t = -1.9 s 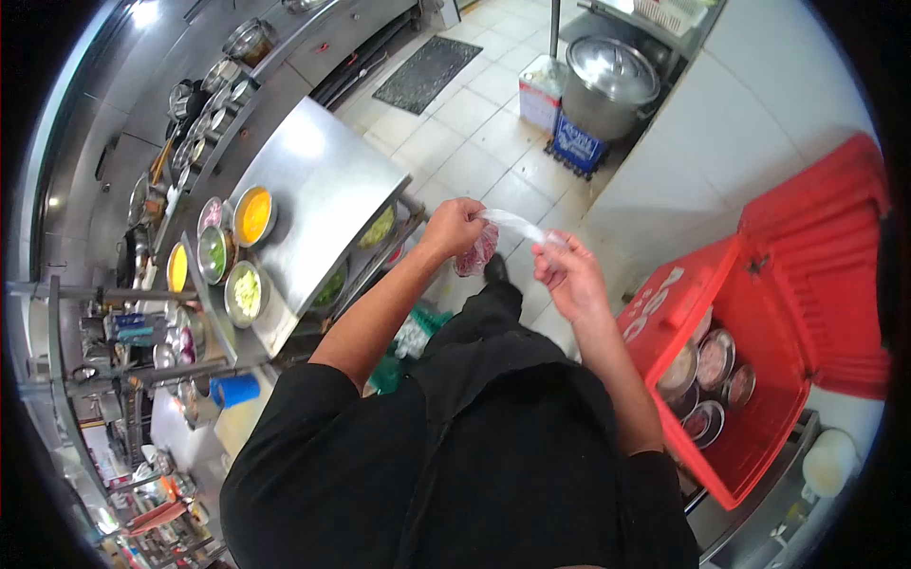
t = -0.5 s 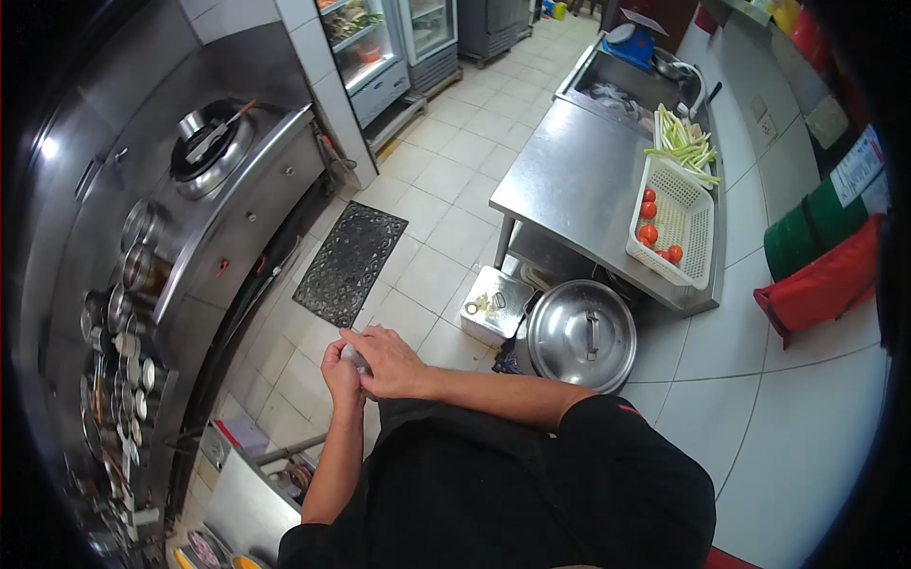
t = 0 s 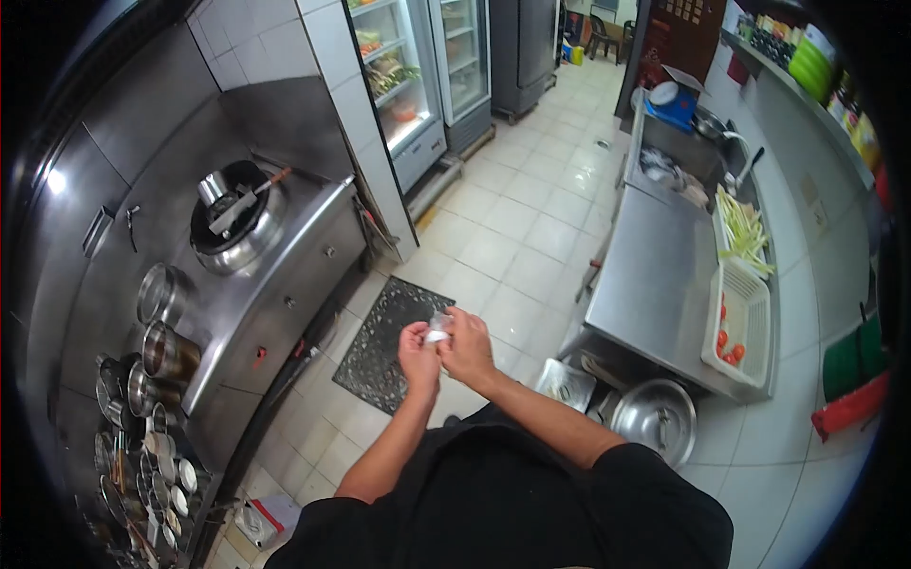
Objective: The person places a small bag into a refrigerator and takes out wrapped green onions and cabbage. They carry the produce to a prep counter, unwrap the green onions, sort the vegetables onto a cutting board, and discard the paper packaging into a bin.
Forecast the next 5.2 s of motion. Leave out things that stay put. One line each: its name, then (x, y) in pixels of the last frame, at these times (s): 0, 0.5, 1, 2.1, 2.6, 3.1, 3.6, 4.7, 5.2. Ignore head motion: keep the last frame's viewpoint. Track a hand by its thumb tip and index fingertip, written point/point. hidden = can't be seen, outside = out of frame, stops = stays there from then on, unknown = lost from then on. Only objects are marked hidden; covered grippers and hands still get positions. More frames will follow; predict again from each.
small plastic bag of red meat: (438, 330) (415, 272) (445, 159) (514, 117) (529, 105) (509, 101) (477, 98) (442, 71) outside
glass refrigerator door: (390, 71) (390, 71) (390, 71) (374, 29) (358, 25) (362, 16) (404, 28) (475, 41) (475, 41)
left hand: (434, 336)/(425, 324) (405, 251)/(402, 242) (444, 160)/(433, 154) (337, 25)/(322, 27) (319, 30)/(309, 35) (344, 25)/(340, 27) (439, 20)/(430, 7) (427, 112)/(423, 111) (402, 112)/(397, 113)
right hand: (446, 340)/(449, 310) (412, 256)/(419, 242) (449, 158)/(452, 150) (521, 114)/(515, 115) (533, 102)/(527, 103) (513, 97)/(507, 99) (482, 94)/(473, 96) (446, 66)/(437, 68) outside

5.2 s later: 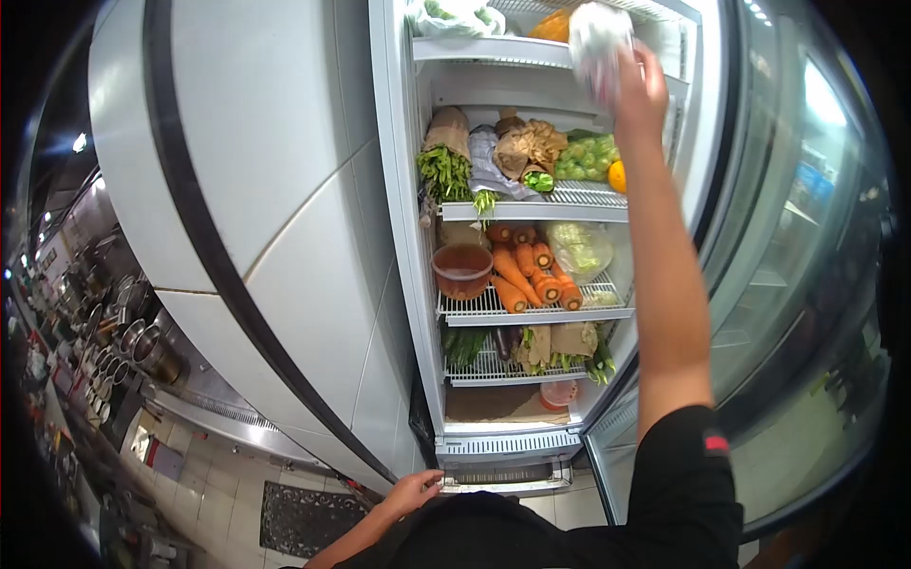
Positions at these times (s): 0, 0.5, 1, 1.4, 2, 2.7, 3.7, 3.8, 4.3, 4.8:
glass refrigerator door: (797, 270) (797, 270) (797, 270) (797, 270) (797, 270) (797, 270) (725, 393) (722, 391) (726, 380) (725, 372)
bunch of green onions in brown paper: (535, 347) (535, 347) (534, 341) (530, 337) (546, 365) (485, 471) (413, 568) outside outside outside

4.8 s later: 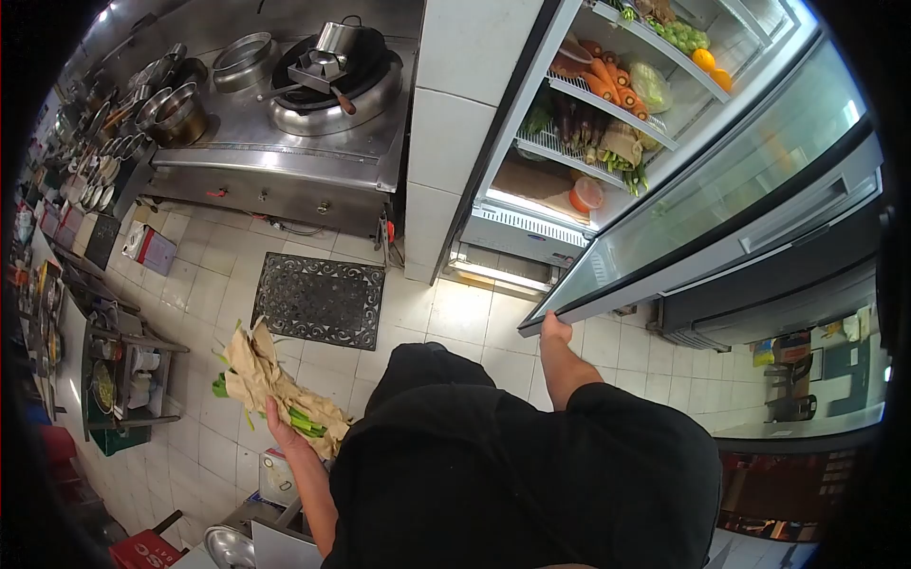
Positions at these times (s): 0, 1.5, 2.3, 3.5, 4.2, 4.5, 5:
glass refrigerator door: (740, 206) (723, 275) (723, 275) (723, 275) hidden hidden hidden
bunch of green onions in brown paper: (275, 390) (423, 226) (384, 259) (223, 422) (145, 464) (127, 486) (103, 501)
small pale cabbage: (656, 124) (656, 124) (612, 186) hidden (140, 340) (113, 373) (63, 420)
left hand: (270, 396)/(280, 380) (419, 220)/(424, 226) (374, 259)/(389, 259) (213, 428)/(218, 415) (141, 470)/(143, 461) (124, 489)/(124, 480) (101, 506)/(102, 500)
right hand: (550, 312)/(556, 319) (634, 123)/(649, 132) (609, 194)/(609, 187) (517, 300)/(518, 305) (145, 329)/(149, 339) (114, 362)/(120, 370) (61, 412)/(67, 421)

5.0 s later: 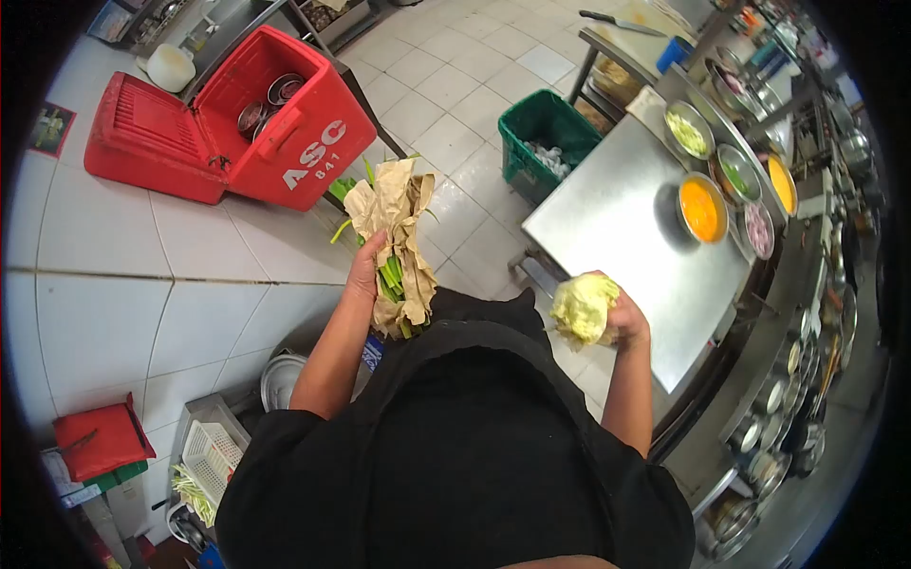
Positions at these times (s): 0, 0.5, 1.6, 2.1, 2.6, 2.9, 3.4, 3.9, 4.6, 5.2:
bunch of green onions in brown paper: (393, 239) (377, 105) outside outside outside outside (685, 5) stops
small pale cabbage: (585, 307) (531, 129) outside outside (709, 17) (703, 27) stops
black-handled chef's knife: (621, 23) (621, 23) (621, 23) (621, 23) (628, 25) (632, 26) (638, 28) (625, 29) outside outside
left hand: (382, 233)/(399, 222) (369, 95)/(384, 98) outside outside outside outside (687, 5)/(693, 11) (686, 5)/(695, 6) (670, 10)/(675, 14) outside
right hand: (600, 323)/(578, 280) (544, 126)/(529, 109) outside outside (706, 9)/(716, 21) (699, 21)/(716, 32) (621, 15)/(635, 23) (585, 8)/(594, 13) outside outside/(568, 6)

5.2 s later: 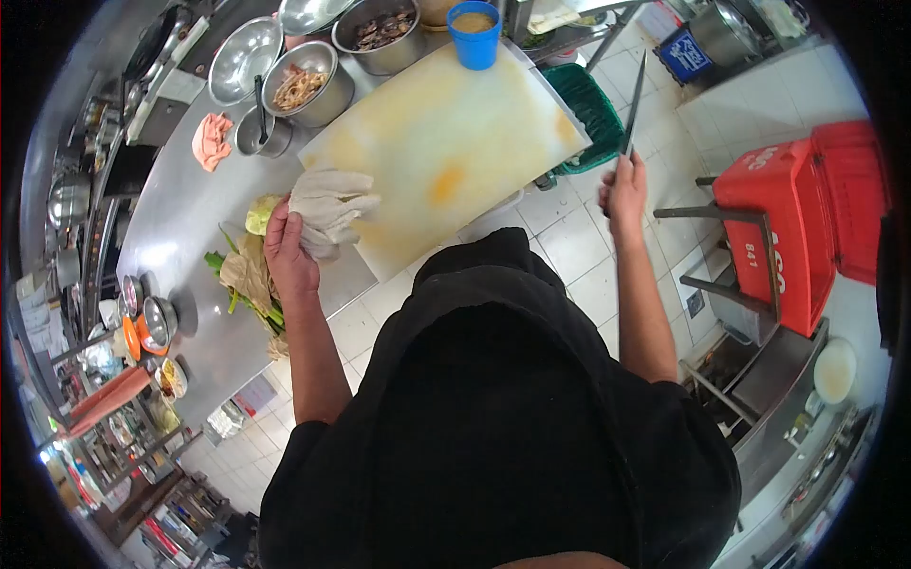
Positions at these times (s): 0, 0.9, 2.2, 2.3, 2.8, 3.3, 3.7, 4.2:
black-handled chef's knife: (632, 117) (602, 88) (500, 142) (482, 130) (448, 121) (473, 130) stops
off-white cloth: (332, 208) (605, 134) (317, 234) (313, 249) (310, 263) stops
torn piece of brown paper: hidden hidden hidden hidden (239, 277) (235, 276) (239, 252) (298, 173)
left hand: (293, 215)/(294, 201) (604, 138)/(604, 122) (312, 235)/(303, 226) (298, 258)/(290, 249) (273, 305)/(245, 307) (272, 310)/(254, 309) (273, 315)/(261, 321) (262, 307)/(262, 317)
right hand: (620, 158)/(624, 151) (575, 172)/(607, 154) (553, 206)/(553, 176) (536, 191)/(533, 162) (477, 176)/(472, 154) (263, 290)/(229, 278) (226, 259)/(224, 251) (293, 181)/(294, 175)

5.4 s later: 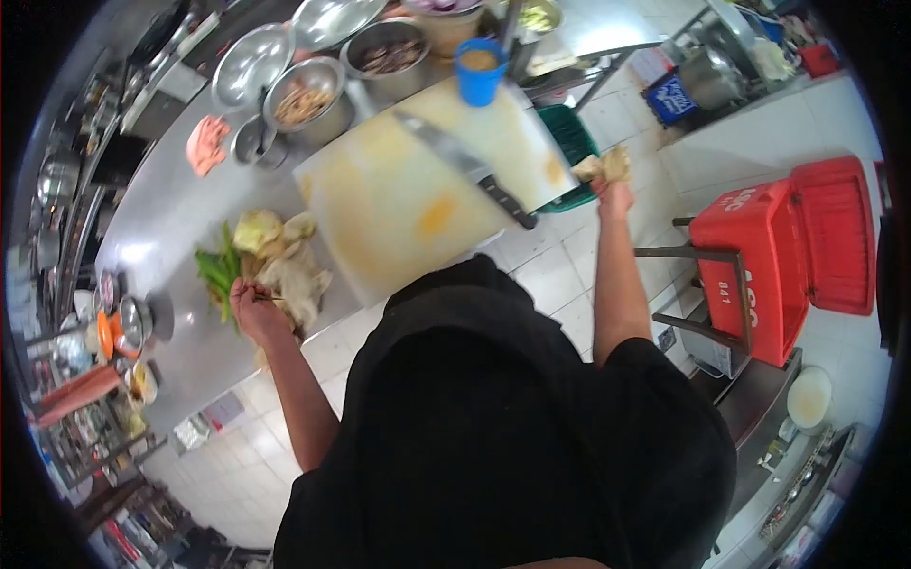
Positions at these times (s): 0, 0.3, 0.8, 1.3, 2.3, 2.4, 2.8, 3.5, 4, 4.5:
black-handled chef's knife: (467, 168) (467, 168) (467, 168) (433, 168) (238, 312) (238, 312) (238, 312) (427, 184) (459, 162) (472, 154)
green onion leaf: (265, 297) (370, 222) (376, 219) stops
green onion leaf: hidden hidden hidden (203, 312) (185, 321) (194, 322) (241, 278) (386, 203) (364, 202) (385, 219)
left hand: (245, 293)/(238, 285) (357, 201)/(353, 191) (356, 226)/(345, 211) (230, 303)/(218, 302) (187, 316)/(185, 312) (197, 318)/(193, 315) (245, 298)/(242, 292) (385, 221)/(390, 193) (350, 218)/(354, 206) (370, 216)/(376, 211)
right hand: (610, 182)/(605, 174) (595, 182)/(591, 178) (553, 169)/(555, 150) (495, 205)/(497, 181) (429, 212)/(423, 189) (368, 232)/(355, 213) (370, 170)/(364, 147) (510, 211)/(515, 192) (516, 204)/(510, 180) (514, 203)/(510, 179)

